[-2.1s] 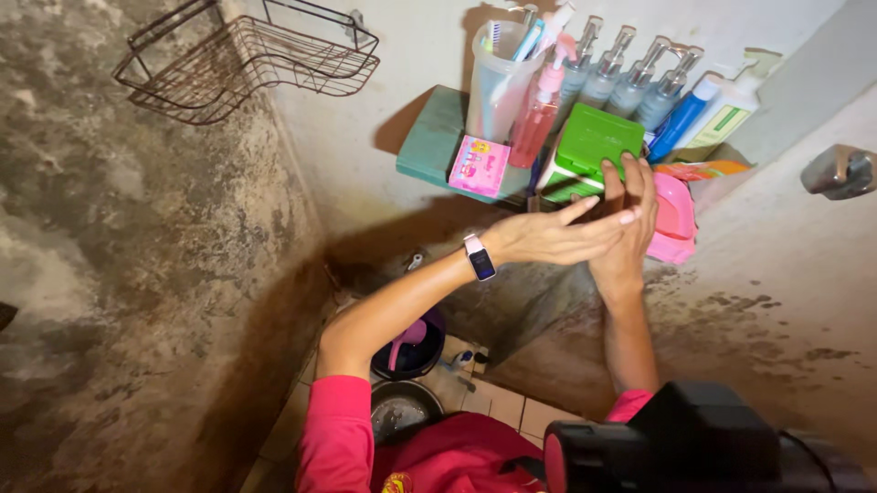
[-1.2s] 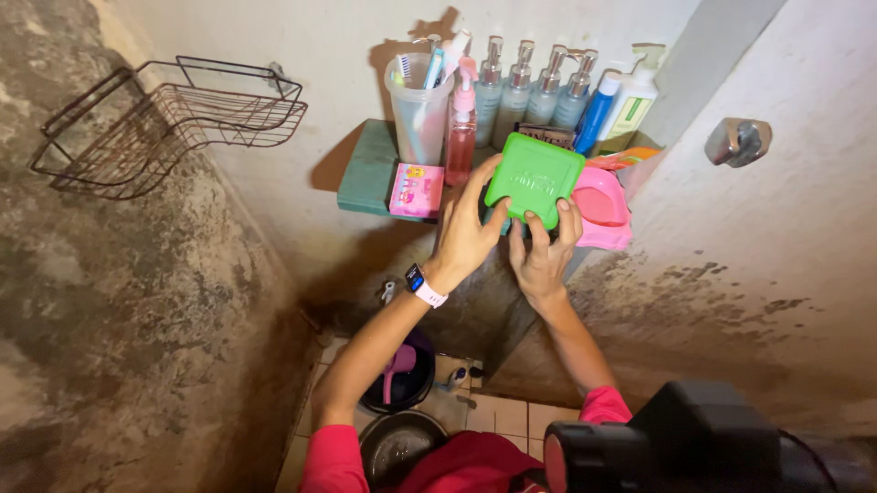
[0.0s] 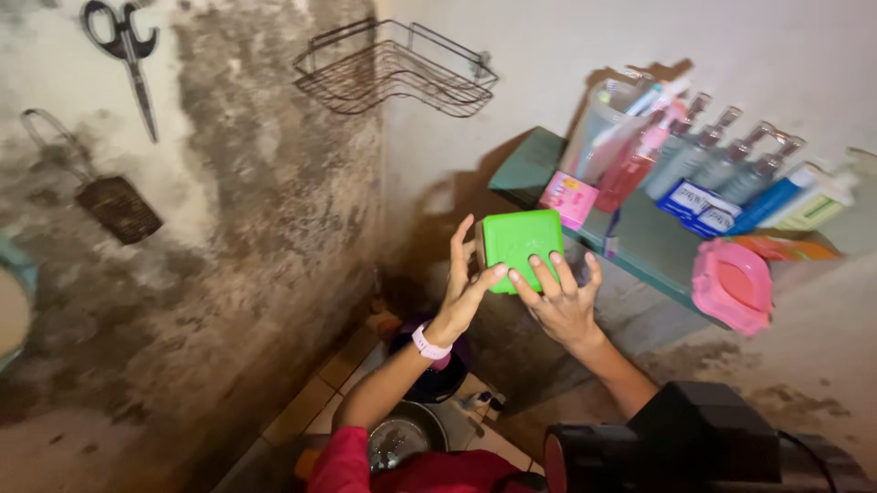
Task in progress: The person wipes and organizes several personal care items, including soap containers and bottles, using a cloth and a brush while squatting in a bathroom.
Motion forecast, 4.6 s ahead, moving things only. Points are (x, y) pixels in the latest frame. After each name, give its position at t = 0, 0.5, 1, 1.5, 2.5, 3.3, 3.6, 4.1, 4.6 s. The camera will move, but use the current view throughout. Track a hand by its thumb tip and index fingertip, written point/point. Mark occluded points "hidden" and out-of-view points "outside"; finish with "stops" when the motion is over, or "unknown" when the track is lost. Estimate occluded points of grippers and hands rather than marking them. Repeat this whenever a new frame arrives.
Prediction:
white container with green lid: (521, 251) (444, 36) (386, 3) (369, 24) (391, 33) stops
pink pump bottle: (630, 167) (630, 167) (630, 167) (630, 167) (630, 167) (639, 169) (637, 170) (642, 178) (609, 211)
left hand: (501, 268)/(470, 216) (384, 143)/(362, 100) (362, 113)/(363, 70) (361, 119)/(359, 70) (433, 188)/(420, 147) (551, 265)/(549, 237) (541, 260)/(539, 234) (568, 243)/(573, 214) (603, 255)/(586, 205)
right hand: (519, 285)/(513, 274) (439, 98)/(455, 18) (396, 42)/outside (383, 47)/outside (442, 195)/(443, 188) (667, 127)/(667, 120) (658, 129)/(668, 132) (674, 133)/(678, 134) (636, 159)/(653, 162)

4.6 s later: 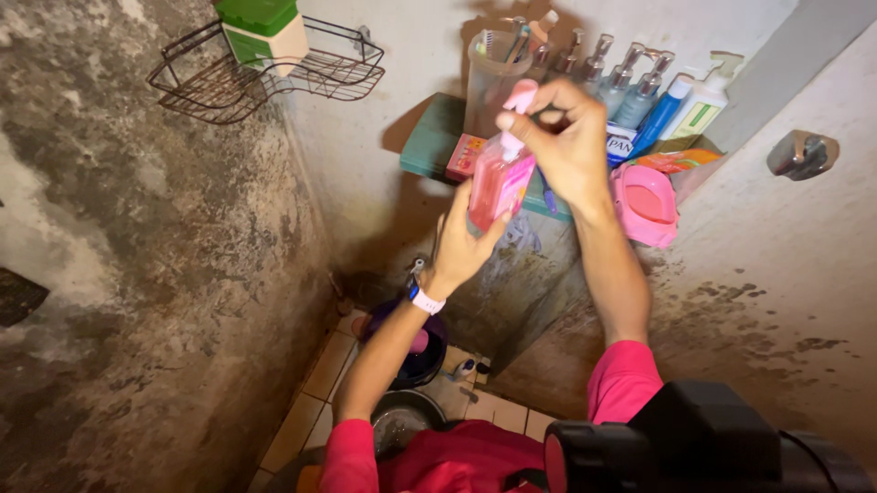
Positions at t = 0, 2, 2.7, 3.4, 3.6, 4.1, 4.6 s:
pink pump bottle: (502, 175) hidden (178, 21) outside outside outside outside
left hand: (508, 219)/(481, 173) (239, 137)/(204, 97) (235, 139)/(202, 93) (256, 109)/(213, 79) (264, 57)/(220, 21) (276, 42)/(229, 7) (279, 43)/(229, 7)

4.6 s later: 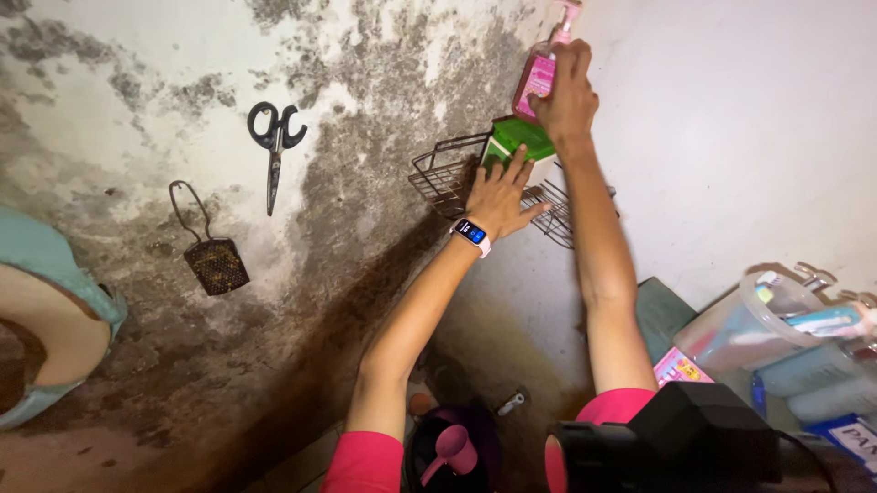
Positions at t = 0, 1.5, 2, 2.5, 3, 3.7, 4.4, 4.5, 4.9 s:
pink pump bottle: (540, 79) (568, 139) stops
small pink soap box: (681, 370) (681, 370) (681, 370) (655, 436) (633, 429) (576, 424) (556, 364) (571, 324) (572, 155)
translucent toothbrush cup: (743, 325) (743, 325) (743, 325) (733, 392) (749, 408) (742, 400) stops
left hand: (548, 207)/(528, 160) (541, 433)/(556, 402) outside/(642, 473) outside/(673, 440) (640, 488)/(650, 437) (560, 466)/(549, 407) (542, 398)/(531, 364) (546, 381)/(530, 338) (538, 275)/(535, 238)
right hand: (536, 94)/(559, 45) (545, 484)/(550, 481) outside (722, 408)/(813, 405) (731, 420)/(845, 416) (610, 458)/(627, 413) (580, 399)/(601, 371) (591, 361)/(613, 337) (586, 173)/(601, 149)

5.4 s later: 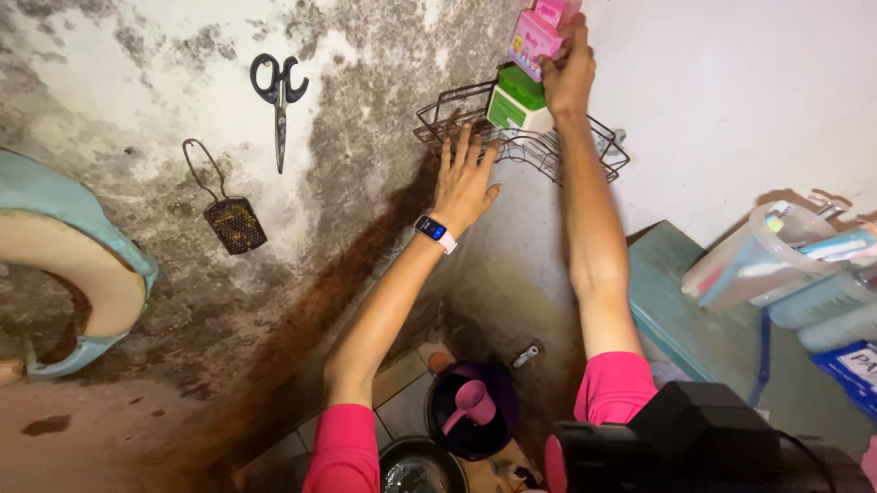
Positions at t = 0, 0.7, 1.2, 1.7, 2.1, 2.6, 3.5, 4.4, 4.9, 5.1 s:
small pink soap box: (536, 45) (514, 47) stops
orange soap case: hidden hidden outside outside outside outside (326, 457) (425, 227) (429, 106) (429, 114)
left hand: (498, 187)/(495, 144) (493, 207)/(480, 168) (344, 453)/(344, 437) outside outside outside (332, 446)/(338, 408) (386, 180)/(415, 185) (389, 152)/(386, 136) (416, 130)/(406, 112)
right hand: (543, 59)/(562, 33) (571, 100)/(593, 79) (372, 455)/(369, 461) outside/(364, 492) outside outside (349, 478)/(334, 453) (452, 265)/(449, 235) (462, 122)/(443, 93) (459, 123)/(448, 99)

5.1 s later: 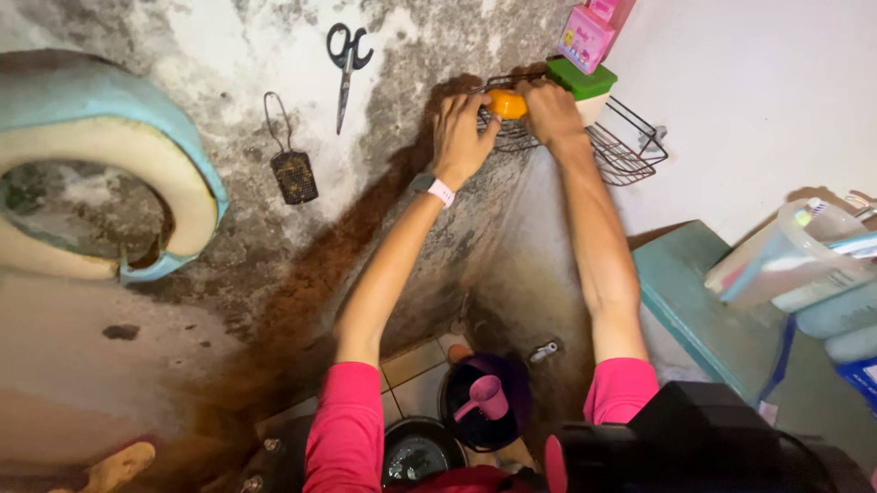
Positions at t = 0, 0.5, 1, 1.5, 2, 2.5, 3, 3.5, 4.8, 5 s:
orange soap case: (506, 104) (499, 94) (504, 92) (509, 101) (550, 98) (559, 116) stops
translucent toothbrush cup: (777, 255) (777, 255) (777, 255) (777, 255) (777, 255) (792, 261) (707, 252) (542, 358) (481, 440) (476, 447)
blue toothbrush: (781, 362) (781, 362) (781, 362) (781, 362) (781, 362) (781, 362) (773, 373) (769, 376) (540, 418) (558, 452)
left hand: (495, 117)/(487, 101) (497, 107)/(498, 88) (501, 104)/(501, 92) (508, 115)/(506, 91) (565, 118)/(557, 86) (834, 317)/(820, 224) (771, 306)/(758, 243) (568, 385)/(551, 325) (497, 454)/(489, 406) (489, 458)/(484, 405)
right hand: (530, 114)/(521, 91) (525, 105)/(512, 82) (524, 108)/(515, 84) (531, 108)/(524, 85) (576, 132)/(584, 101) (724, 399)/(748, 397) (800, 387)/(826, 398) (780, 400)/(797, 410) (559, 432)/(559, 409) (597, 461)/(587, 434)

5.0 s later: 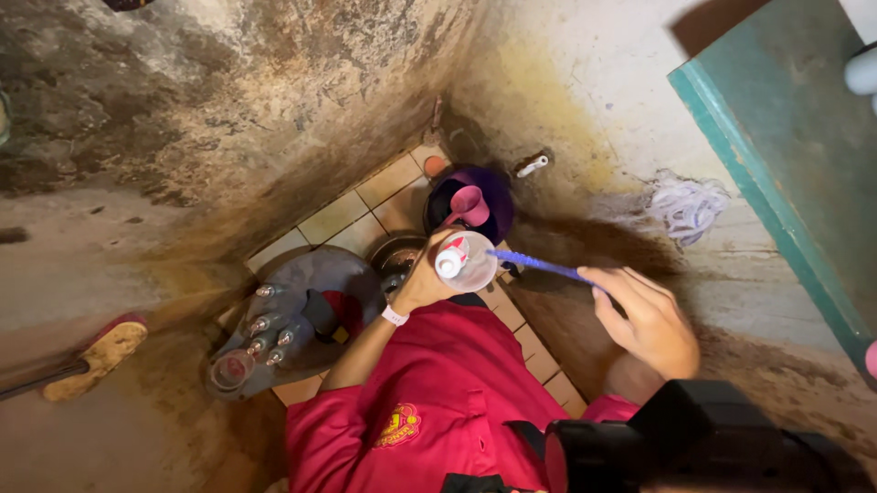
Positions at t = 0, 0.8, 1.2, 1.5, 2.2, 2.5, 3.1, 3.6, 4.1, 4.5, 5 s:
translucent toothbrush cup: (466, 262) (468, 267) (475, 260) (477, 251) (714, 189) outside outside outside outside outside outside
blue toothbrush: (551, 268) (482, 257) (483, 257) (490, 236) (765, 150) outside hidden hidden hidden hidden hidden
left hand: (478, 285)/(467, 235) (471, 292)/(465, 236) (472, 289)/(470, 229) (476, 282)/(471, 221) (669, 265)/(719, 132) outside outside outside outside outside outside
right hand: (595, 291)/(587, 267) (515, 286)/(492, 270) (512, 271)/(491, 256) (518, 249)/(502, 214) (720, 254)/outside outside outside (821, 58)/outside outside outside outside

